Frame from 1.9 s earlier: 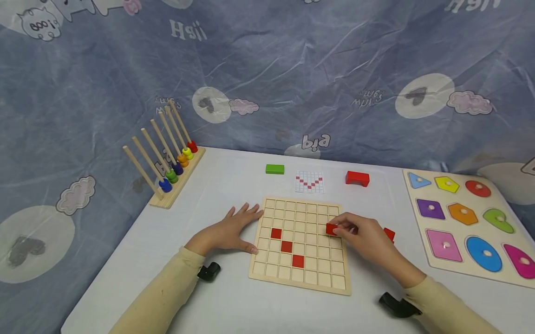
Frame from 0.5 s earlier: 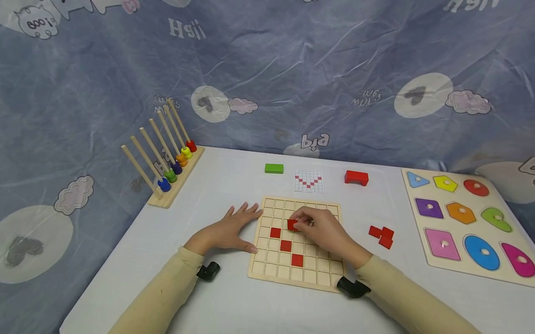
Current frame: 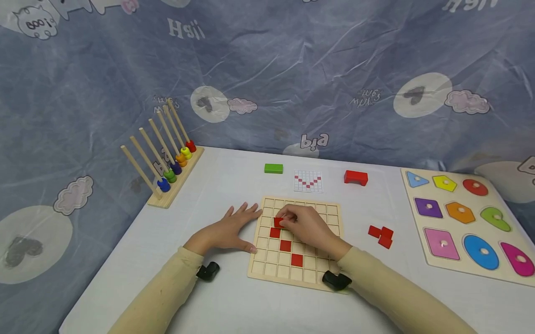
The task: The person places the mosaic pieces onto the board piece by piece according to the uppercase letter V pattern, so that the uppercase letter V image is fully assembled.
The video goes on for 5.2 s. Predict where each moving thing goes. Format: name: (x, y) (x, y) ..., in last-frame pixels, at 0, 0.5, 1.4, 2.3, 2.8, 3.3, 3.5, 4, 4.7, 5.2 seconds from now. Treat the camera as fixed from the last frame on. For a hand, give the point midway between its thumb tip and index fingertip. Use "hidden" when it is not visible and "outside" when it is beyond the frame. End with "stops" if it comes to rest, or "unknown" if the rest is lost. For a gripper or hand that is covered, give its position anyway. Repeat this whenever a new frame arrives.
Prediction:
red square mosaic tile: (279, 223) (271, 221) (266, 220) stops
right hand: (284, 221) (276, 220) (272, 221) (272, 222) (272, 220) (279, 221) (284, 222) (299, 229) (322, 237) (342, 240)

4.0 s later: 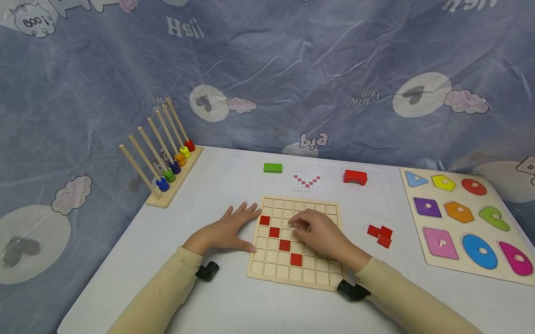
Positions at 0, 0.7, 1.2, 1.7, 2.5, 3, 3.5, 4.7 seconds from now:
red square mosaic tile: (374, 231) (374, 231) (374, 231) (373, 231) (373, 231) (373, 231) (373, 232) (360, 236)
right hand: (298, 229) (322, 237) (341, 240) (366, 237) (379, 232) (378, 233) (377, 233) (368, 235)

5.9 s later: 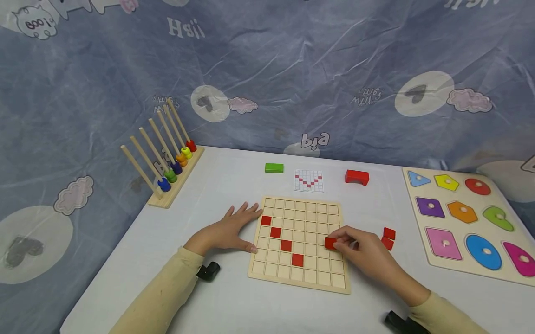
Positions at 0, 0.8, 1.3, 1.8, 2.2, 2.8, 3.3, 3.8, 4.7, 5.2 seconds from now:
red square mosaic tile: (331, 243) (316, 249) (311, 249) stops
right hand: (339, 244) (323, 250) (318, 250) (318, 251) (316, 251) (316, 250) (317, 249) (322, 250) (354, 244) (376, 243)

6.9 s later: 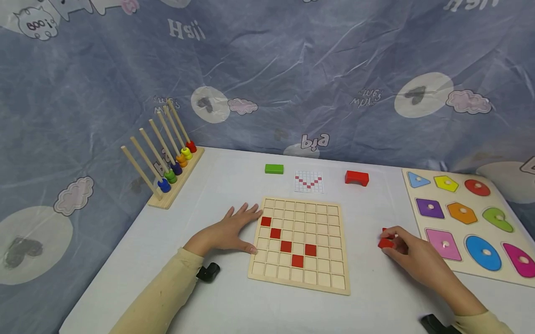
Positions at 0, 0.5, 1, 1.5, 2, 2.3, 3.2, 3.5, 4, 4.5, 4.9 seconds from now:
red square mosaic tile: (385, 243) (377, 240) (367, 240) (352, 238) (338, 237) (331, 239) (323, 240) stops
right hand: (389, 245) (385, 240) (374, 239) (361, 238) (347, 238) (339, 239) (331, 240) stops

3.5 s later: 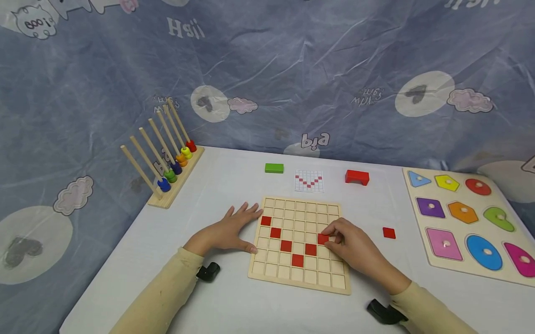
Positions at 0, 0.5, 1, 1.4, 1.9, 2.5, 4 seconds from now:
right hand: (331, 241) (329, 240) (329, 240) (329, 240) (333, 240) (351, 241) (393, 234)

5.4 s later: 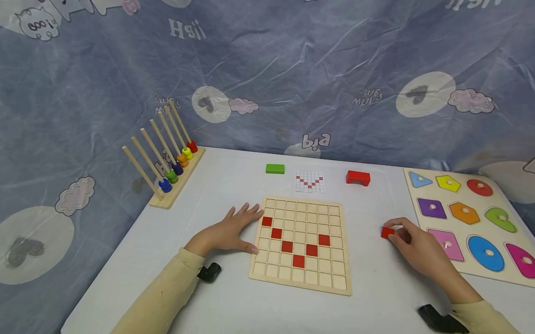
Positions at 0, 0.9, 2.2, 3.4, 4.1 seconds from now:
red square mosaic tile: (388, 233) (370, 232) (339, 230) stops
right hand: (394, 233) (378, 232) (348, 230) (343, 231) (342, 231)

